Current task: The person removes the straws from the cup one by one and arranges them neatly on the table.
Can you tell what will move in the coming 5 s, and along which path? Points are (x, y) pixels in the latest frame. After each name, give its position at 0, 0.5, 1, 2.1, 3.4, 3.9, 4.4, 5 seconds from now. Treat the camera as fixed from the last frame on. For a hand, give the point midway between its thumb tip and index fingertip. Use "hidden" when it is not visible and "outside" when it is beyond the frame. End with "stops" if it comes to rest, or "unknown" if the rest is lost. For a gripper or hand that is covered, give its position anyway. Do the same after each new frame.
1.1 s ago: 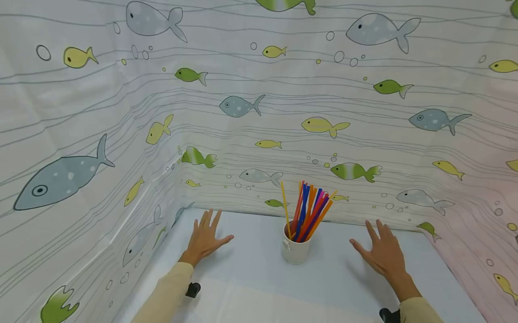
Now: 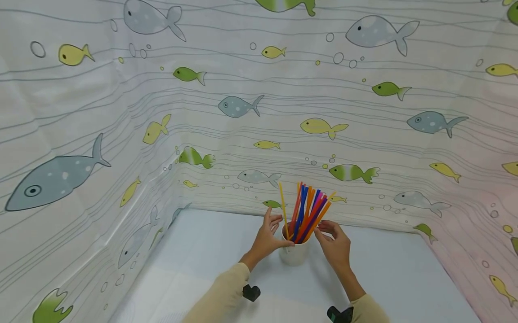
orange straw: (316, 223) (317, 221) (317, 220) (323, 212) (338, 226) (334, 247) (331, 260) (329, 267)
right hand: (315, 226) (311, 226) (309, 228) (320, 210) (337, 215) (330, 234) (327, 246) (324, 253)

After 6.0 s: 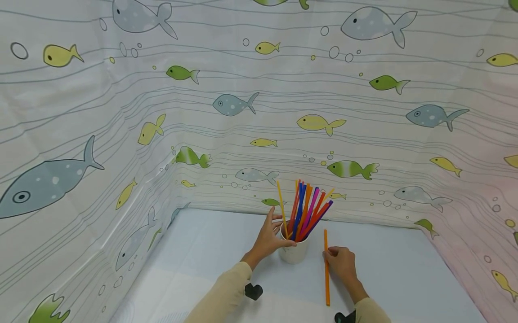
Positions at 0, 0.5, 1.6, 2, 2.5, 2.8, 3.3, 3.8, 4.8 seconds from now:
purple straw: (317, 220) (317, 220) (318, 219) (318, 219) (317, 218) (318, 217) (320, 215) (332, 210) (345, 222)
right hand: (322, 253) (327, 239) (309, 228) (308, 227) (307, 226) (308, 225) (313, 219) (329, 206) (344, 211)

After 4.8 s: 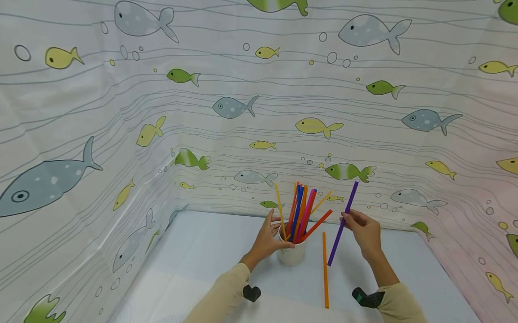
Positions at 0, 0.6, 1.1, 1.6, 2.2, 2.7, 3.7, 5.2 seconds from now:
purple straw: (343, 223) (336, 249) (335, 260) (333, 264) (331, 265) stops
right hand: (342, 212) (333, 236) (330, 247) (329, 252) (327, 254) (328, 255) (327, 233) (306, 228)

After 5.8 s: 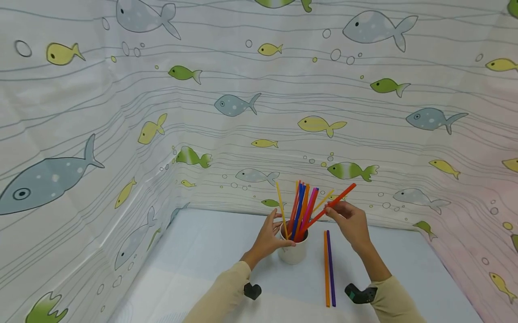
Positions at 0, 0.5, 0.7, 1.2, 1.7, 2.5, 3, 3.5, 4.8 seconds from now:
red straw: (328, 208) (351, 198) (353, 203) (349, 227) (346, 245) (341, 264) (339, 266) (338, 266) (335, 267)
right hand: (323, 207) (348, 194) (352, 197) (349, 215) (343, 231) (337, 250) (334, 251) stops

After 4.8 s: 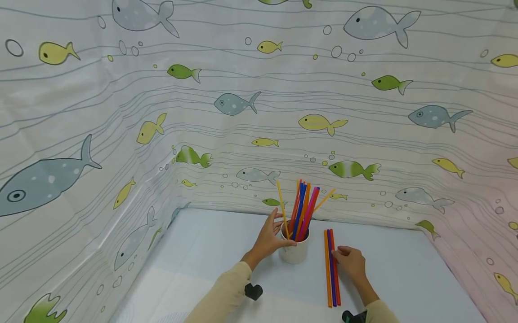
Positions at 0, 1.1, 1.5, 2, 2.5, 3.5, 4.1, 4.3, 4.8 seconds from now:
blue straw: hidden hidden hidden (310, 214) (310, 214) (316, 208) (324, 200) (330, 194) (336, 197)
right hand: (332, 252) (319, 221) (309, 219) (304, 219) (304, 218) (310, 209) (321, 196) (326, 191) (332, 192)

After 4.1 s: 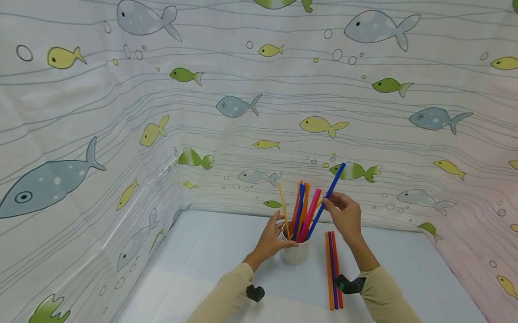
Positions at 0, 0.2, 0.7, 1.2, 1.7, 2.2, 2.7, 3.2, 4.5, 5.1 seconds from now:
blue straw: (325, 202) (331, 196) (337, 199) (342, 216) (350, 238) (350, 250) (346, 257) (344, 264) (341, 269) (340, 269)
right hand: (322, 197) (327, 192) (333, 193) (338, 208) (346, 226) (345, 239) (343, 247) (341, 255) (339, 260) (339, 252)

